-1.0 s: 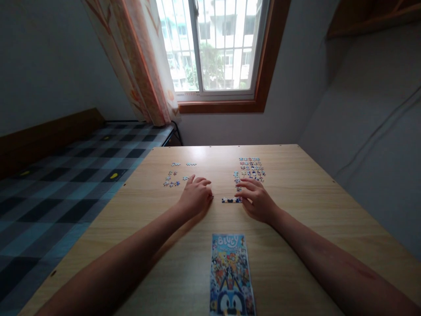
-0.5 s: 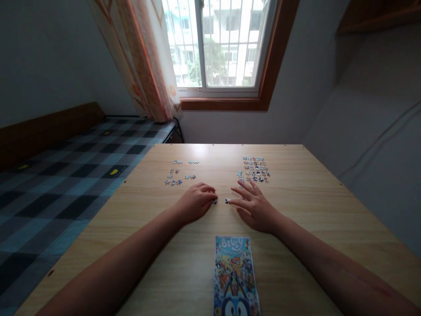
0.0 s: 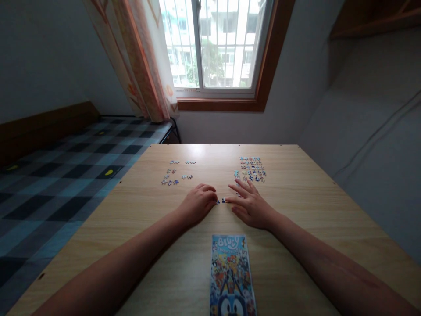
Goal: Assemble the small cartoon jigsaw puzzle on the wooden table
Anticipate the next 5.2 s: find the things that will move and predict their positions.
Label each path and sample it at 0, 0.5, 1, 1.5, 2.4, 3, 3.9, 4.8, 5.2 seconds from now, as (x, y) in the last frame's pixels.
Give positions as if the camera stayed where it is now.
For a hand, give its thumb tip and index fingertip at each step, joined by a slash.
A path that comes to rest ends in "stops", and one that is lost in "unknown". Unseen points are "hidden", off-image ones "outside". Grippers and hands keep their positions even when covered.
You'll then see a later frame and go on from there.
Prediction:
left hand: (215, 202)/(217, 203) (217, 201)/(218, 200) (218, 201)/(219, 200) (219, 201)/(222, 202) (217, 196)/(218, 197) (207, 187)/(208, 193) (147, 171)/(150, 171) (149, 171)/(153, 170) (151, 175)/(154, 172)
right hand: (234, 208)/(226, 202) (233, 209)/(225, 203) (233, 209)/(225, 203) (233, 209)/(224, 202) (247, 191)/(242, 191) (251, 191)/(247, 193) (250, 193)/(245, 194) stops

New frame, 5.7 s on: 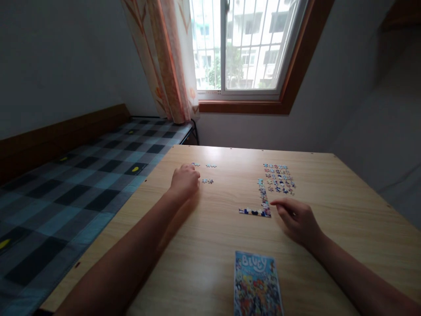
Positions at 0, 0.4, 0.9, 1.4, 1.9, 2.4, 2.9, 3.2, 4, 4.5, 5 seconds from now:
small dark blue edge puzzle piece: hidden hidden hidden (238, 195) (241, 196) (245, 201) (244, 198) (243, 200) (243, 205) stops
left hand: (197, 182)/(198, 183) (198, 187)/(197, 188) (202, 193)/(202, 193) (239, 194)/(238, 192) (243, 194)/(241, 192) (245, 200)/(244, 199) (243, 197)/(244, 196) (244, 199)/(244, 195) (245, 203)/(245, 202) stops
right hand: (278, 207)/(270, 207) (278, 206)/(271, 206) (277, 206)/(269, 205) (269, 208)/(264, 209) (263, 199)/(257, 199) (260, 211)/(254, 211) (259, 211)/(251, 209) (257, 211)/(248, 209) (252, 212)/(246, 211) stops

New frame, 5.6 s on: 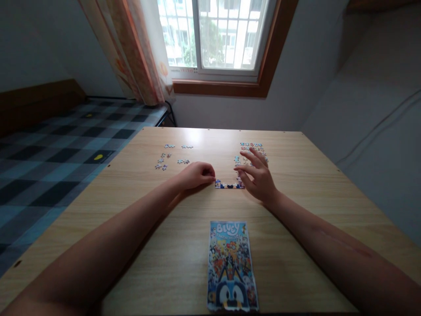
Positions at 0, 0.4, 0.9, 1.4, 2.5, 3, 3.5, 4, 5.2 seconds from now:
small multicolored edge puzzle piece: (164, 168) (164, 168) (164, 168) (164, 168) hidden (187, 171) (217, 174) (218, 178) (217, 179)
left hand: (215, 180)/(213, 180) (218, 189)/(211, 184) (216, 170)/(204, 178) (152, 116)/(148, 129) (163, 172)/(166, 169) (190, 171)/(191, 170) (214, 176)/(216, 175) stops
right hand: (240, 171)/(235, 171) (242, 171)/(237, 173) (245, 169)/(241, 172) (246, 168)/(255, 180) (244, 169)/(253, 181) (235, 174)/(245, 185) (228, 180)/(222, 176) (228, 182)/(219, 178) (226, 183)/(218, 182)

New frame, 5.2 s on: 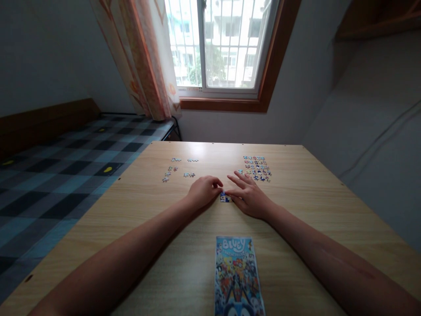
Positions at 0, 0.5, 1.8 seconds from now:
left hand: (221, 189)/(223, 188) (221, 189)/(222, 190) (218, 178)/(215, 187)
right hand: (232, 196)/(224, 195) (232, 197)/(224, 193) (245, 185)/(239, 185)

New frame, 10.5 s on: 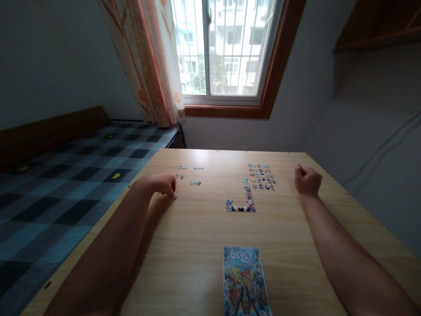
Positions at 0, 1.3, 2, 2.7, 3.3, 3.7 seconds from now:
small light blue patterned puzzle piece: (175, 197) (226, 191) (229, 196) stops
left hand: (173, 199)/(172, 197) (227, 192)/(225, 190) (225, 195)/(221, 196) (226, 202)/(220, 201) (223, 192)/(214, 196) (226, 193)/(216, 199)
right hand: (298, 167)/(301, 177) (231, 192)/(230, 194) (232, 196)/(231, 198) (232, 199)/(230, 201) (241, 185)/(239, 187) (249, 180)/(247, 181)

